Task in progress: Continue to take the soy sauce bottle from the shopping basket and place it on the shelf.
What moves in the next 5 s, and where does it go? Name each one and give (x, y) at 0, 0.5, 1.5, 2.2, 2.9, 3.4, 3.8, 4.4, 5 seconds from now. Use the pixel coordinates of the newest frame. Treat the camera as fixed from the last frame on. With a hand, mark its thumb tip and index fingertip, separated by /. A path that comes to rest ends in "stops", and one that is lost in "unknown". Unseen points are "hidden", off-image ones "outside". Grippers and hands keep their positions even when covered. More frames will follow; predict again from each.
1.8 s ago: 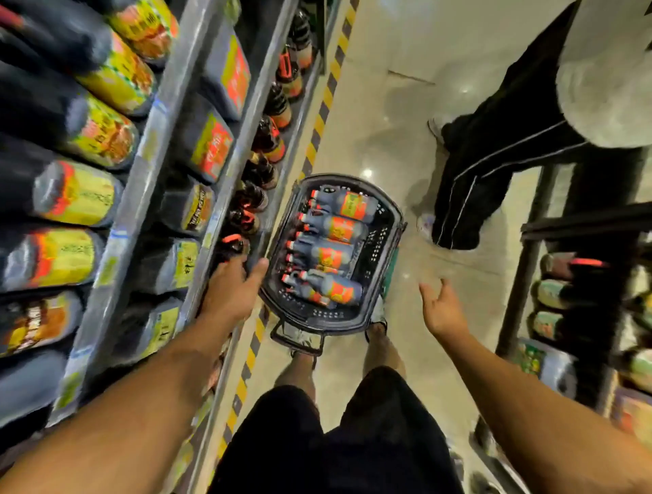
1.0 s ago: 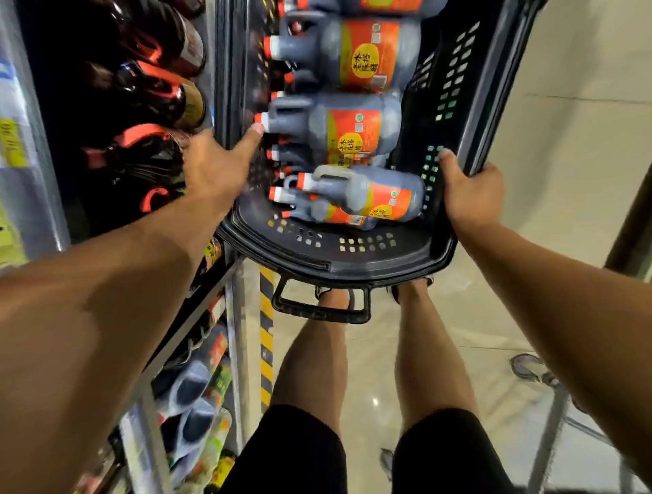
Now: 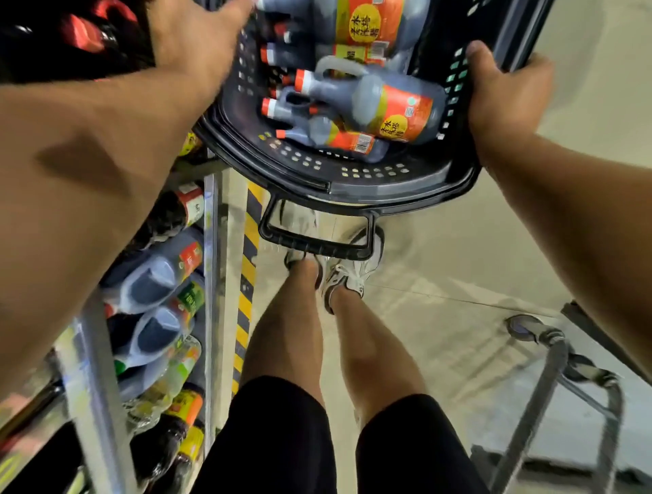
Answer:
black shopping basket: (362, 51) (310, 268) (276, 412) outside stops
soy sauce bottle with red cap: outside outside outside outside (318, 176) (364, 257) (227, 395) hidden hidden
soy sauce bottle with red cap: (357, 18) (357, 18) (357, 18) (357, 18) (304, 266) (258, 306) (125, 490) hidden hidden
left hand: outside/(228, 4) (234, 162)/(209, 165) (216, 319)/(205, 314) (278, 325)/(273, 327) (291, 310)/(279, 320) outside/(179, 485) unknown
right hand: (478, 45)/(494, 70) (417, 199)/(429, 209) (357, 349)/(363, 353) (317, 308)/(323, 269) (307, 275)/(319, 230) (328, 477)/(340, 414) unknown

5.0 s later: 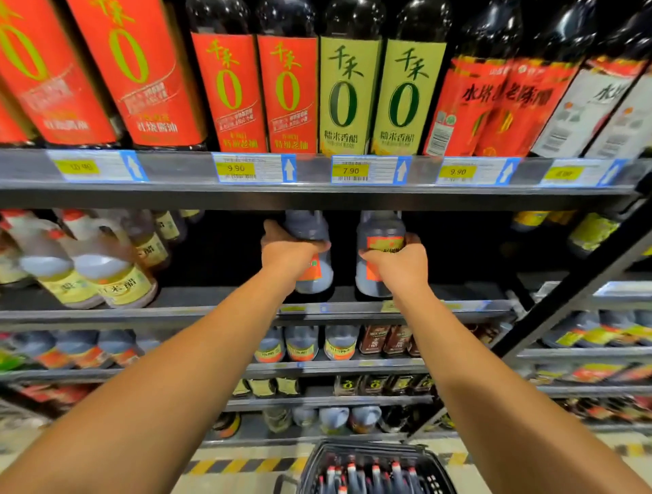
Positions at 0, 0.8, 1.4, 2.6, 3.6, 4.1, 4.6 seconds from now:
soy sauce bottle with red cap: (381, 250) (380, 257) (367, 227) stops
soy sauce bottle with red cap: (309, 253) (324, 255) (324, 223) stops
soy sauce bottle with red cap: outside outside outside outside outside outside (374, 490)
left hand: (331, 241)/(290, 228) (335, 271)/(301, 231) (339, 223)/(304, 201) (379, 406)/(372, 389) outside outside outside/(369, 477)
right hand: (361, 253)/(386, 242) (368, 277)/(391, 250) (352, 231)/(382, 212) (452, 428)/(475, 405) outside outside outside

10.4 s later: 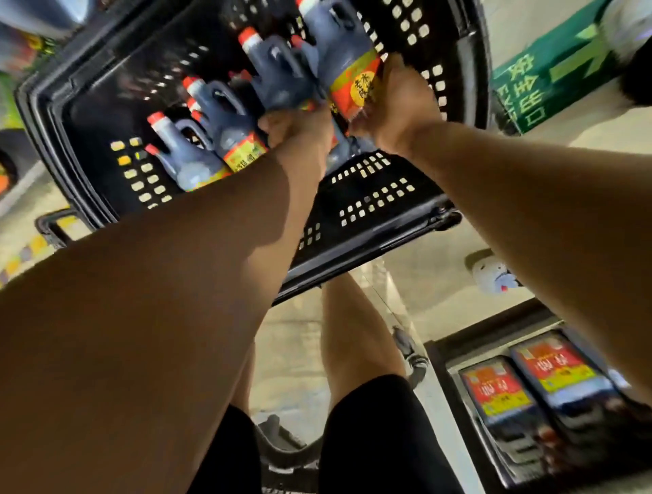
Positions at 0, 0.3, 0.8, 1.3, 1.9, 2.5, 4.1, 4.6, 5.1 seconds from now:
soy sauce bottle with red cap: (290, 97) (302, 105) outside hidden hidden hidden hidden hidden hidden
soy sauce bottle with red cap: (346, 63) (375, 51) hidden hidden hidden hidden hidden hidden hidden
left hand: (321, 100)/(290, 123) (332, 95)/(290, 117) (128, 55)/outside unknown
right hand: (349, 129)/(380, 77) (356, 123)/(395, 77) (292, 87)/outside unknown

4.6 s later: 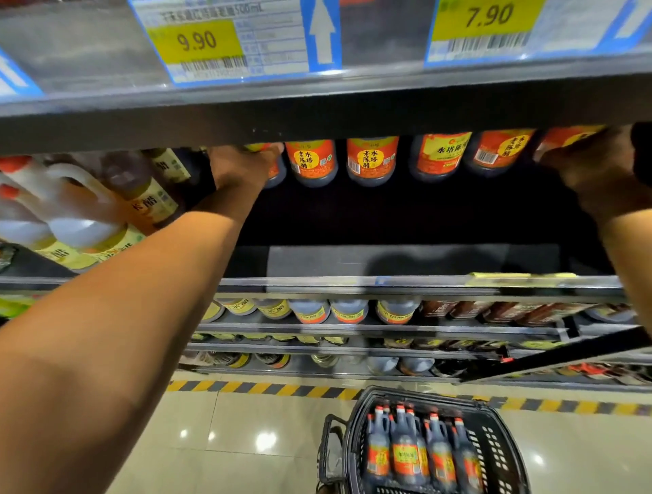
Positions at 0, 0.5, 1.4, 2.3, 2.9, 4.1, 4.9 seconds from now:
soy sauce bottle with red cap: (406, 451) (406, 451) (406, 451) (412, 450) (411, 449) (458, 420) (347, 211)
soy sauce bottle with red cap: (468, 458) (468, 458) (468, 458) (463, 451) (456, 459) (602, 451) (480, 193)

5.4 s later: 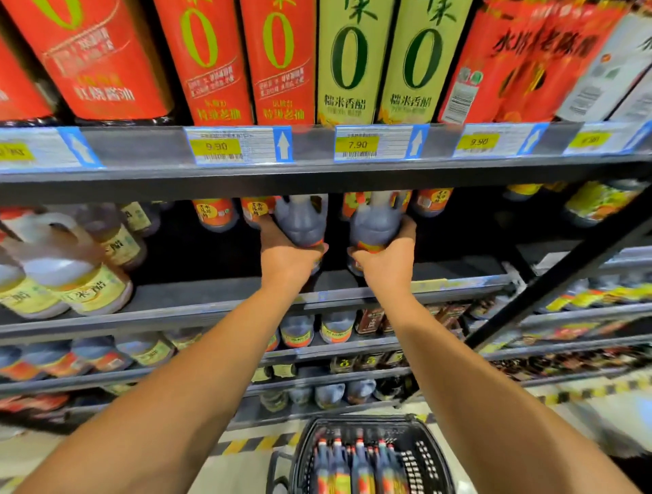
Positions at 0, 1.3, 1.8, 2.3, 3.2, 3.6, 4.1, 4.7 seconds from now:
soy sauce bottle with red cap: (375, 226) (362, 215) (356, 221) stops
soy sauce bottle with red cap: (325, 469) (325, 469) (325, 469) (325, 469) (326, 479) (342, 481) (374, 445) (358, 349)
soy sauce bottle with red cap: hidden (390, 479) (390, 479) (390, 479) (394, 481) (404, 493) (431, 461) (467, 367)
left hand: (324, 241)/(289, 225) (326, 231)/(284, 210) (375, 430)/(364, 417) (368, 469)/(340, 457) (340, 486)/(312, 485) (355, 485)/(329, 486) (381, 467)/(365, 440) (373, 385)/(343, 340)
right hand: (351, 252)/(388, 221) (363, 240)/(394, 209) (455, 450)/(475, 433) outside/(428, 487) (381, 487)/(393, 487) outside (413, 488)/(432, 469) (437, 387)/(477, 349)

